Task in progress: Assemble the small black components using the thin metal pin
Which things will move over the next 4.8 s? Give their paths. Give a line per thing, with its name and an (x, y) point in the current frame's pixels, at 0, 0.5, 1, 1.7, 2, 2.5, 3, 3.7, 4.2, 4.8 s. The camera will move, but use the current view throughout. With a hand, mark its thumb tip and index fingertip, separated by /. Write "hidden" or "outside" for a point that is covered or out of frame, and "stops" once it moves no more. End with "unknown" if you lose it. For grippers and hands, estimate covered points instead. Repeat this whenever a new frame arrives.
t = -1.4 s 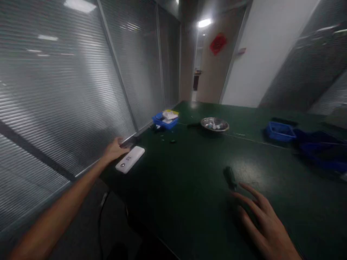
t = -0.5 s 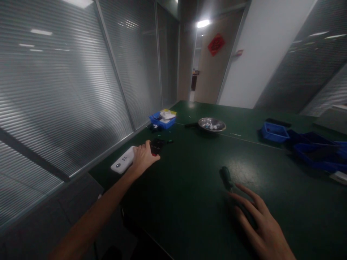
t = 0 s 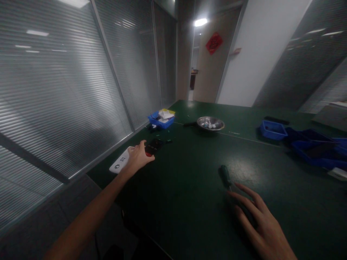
white power strip: (121, 161) (121, 161) (118, 160) (115, 156) stops
flat black and red device: (153, 147) (148, 148) (144, 150) stops
green-handled screwdriver with thin metal pin: (225, 177) (225, 177) (225, 177) (225, 177) (225, 177) (225, 177) (229, 177) (238, 204) (240, 206) (239, 203)
small black component: (169, 141) (169, 141) (169, 141) (169, 141) (169, 141) (169, 141) (168, 142) (215, 193) (214, 193) (215, 196)
left hand: (154, 155)/(147, 142) (148, 156)/(143, 141) (135, 153)/(129, 142) (125, 155)/(127, 145) (128, 153)/(127, 144) (142, 157)/(136, 143) (171, 143)/(170, 140) (216, 199)/(217, 196) (214, 199)/(218, 197) (216, 202)/(220, 199)
right hand: (238, 209)/(230, 195) (239, 209)/(230, 195) (239, 201)/(231, 189) (237, 195)/(231, 183) (237, 194)/(230, 183) (238, 191)/(232, 181) (229, 178)/(229, 164) (239, 203)/(239, 201) (235, 209)/(227, 203) (232, 206)/(223, 200)

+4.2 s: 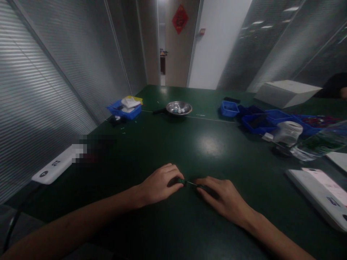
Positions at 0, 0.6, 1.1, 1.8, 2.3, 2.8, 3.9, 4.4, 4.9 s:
small black component: (181, 181) (182, 184) (182, 183) (181, 183) (179, 181) (180, 184) (136, 127) stops
left hand: (182, 187)/(185, 183) (184, 189)/(187, 185) (183, 188)/(185, 182) (182, 189)/(186, 184) (182, 189)/(186, 178) (175, 183)/(184, 184) (131, 125)/(132, 125) (135, 125)/(136, 123) (136, 125)/(137, 123)
right hand: (200, 191)/(193, 186) (197, 189)/(190, 185) (200, 187)/(193, 185) (198, 185)/(193, 184) (193, 192)/(186, 188) (198, 187)/(191, 182) stops

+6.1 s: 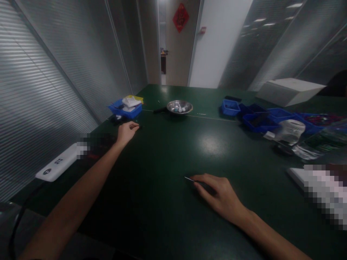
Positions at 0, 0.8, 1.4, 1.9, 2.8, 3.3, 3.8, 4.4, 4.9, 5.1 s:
green-handled screwdriver with thin metal pin: (202, 184) (203, 183) (209, 186) (205, 184) (206, 186) (205, 185) (206, 187) (209, 180) stops
small black component: (139, 127) (137, 128) (185, 179) (184, 179) (184, 179) (185, 179) (186, 180) (176, 161) (139, 130) (140, 130)
left hand: (139, 127)/(139, 126) (142, 129)/(142, 128) (186, 187)/(190, 182) (188, 187)/(191, 182) (188, 187)/(191, 184) (188, 187)/(191, 183) (186, 186)/(190, 182) (173, 163)/(178, 161) (137, 133)/(138, 127) (136, 133)/(137, 131)
right hand: (198, 186)/(190, 181) (198, 184)/(191, 179) (202, 187)/(197, 187) (200, 184)/(193, 184) (200, 185)/(195, 187) (200, 184)/(193, 185) (200, 186)/(195, 188) (204, 178)/(197, 175) stops

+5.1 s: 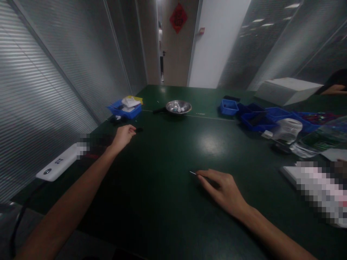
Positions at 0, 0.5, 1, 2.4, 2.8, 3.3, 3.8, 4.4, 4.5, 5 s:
small black component: (139, 130) (139, 130) (139, 130) (182, 174) (157, 140) (135, 128) stops
left hand: (136, 133)/(136, 131) (137, 128)/(139, 126) (138, 128)/(139, 128) (184, 183)/(189, 179) (155, 141)/(161, 139) (134, 131)/(135, 128) (132, 127)/(133, 122) (138, 128)/(137, 125) stops

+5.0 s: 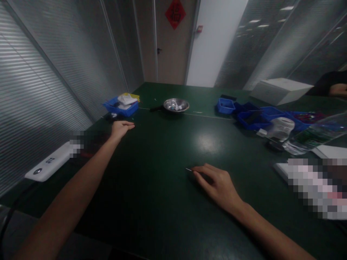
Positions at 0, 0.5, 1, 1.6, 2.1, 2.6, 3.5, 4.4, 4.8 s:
green-handled screwdriver with thin metal pin: (202, 175) (202, 176) (201, 176) (202, 176) (202, 179) (203, 181) (198, 184) (202, 180) (202, 180)
small black component: (131, 126) hidden hidden (166, 146) (183, 174) (182, 173) (181, 175) (138, 128) (134, 127)
left hand: (135, 127)/(133, 124) (131, 125)/(134, 124) (136, 127)/(137, 128) (168, 150)/(172, 142) (183, 180)/(188, 172) (183, 178)/(186, 175) (184, 181)/(186, 178) (138, 131)/(140, 127) (129, 130)/(129, 129)
right hand: (197, 174)/(192, 172) (196, 176)/(192, 171) (196, 177)/(190, 170) (195, 176)/(190, 173) (197, 179)/(194, 180) (198, 180)/(195, 183) (193, 183)/(188, 184) (197, 179)/(193, 178) (198, 178)/(192, 178)

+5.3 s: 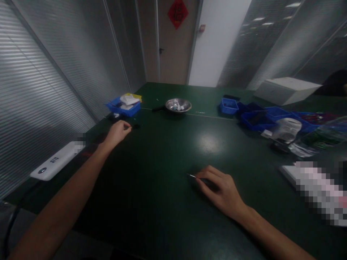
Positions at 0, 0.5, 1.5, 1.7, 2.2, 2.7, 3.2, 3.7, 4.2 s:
small black component: (136, 127) (135, 125) (135, 125) (135, 125) (135, 126) (135, 126) (139, 129) (143, 131) (148, 133)
left hand: (131, 129)/(130, 128) (136, 125)/(135, 124) (138, 127)/(136, 126) (136, 126)/(136, 125) (133, 124)/(134, 123) (133, 125)/(134, 126) (138, 129)/(140, 126) (139, 131)/(140, 127) (149, 136)/(151, 132)

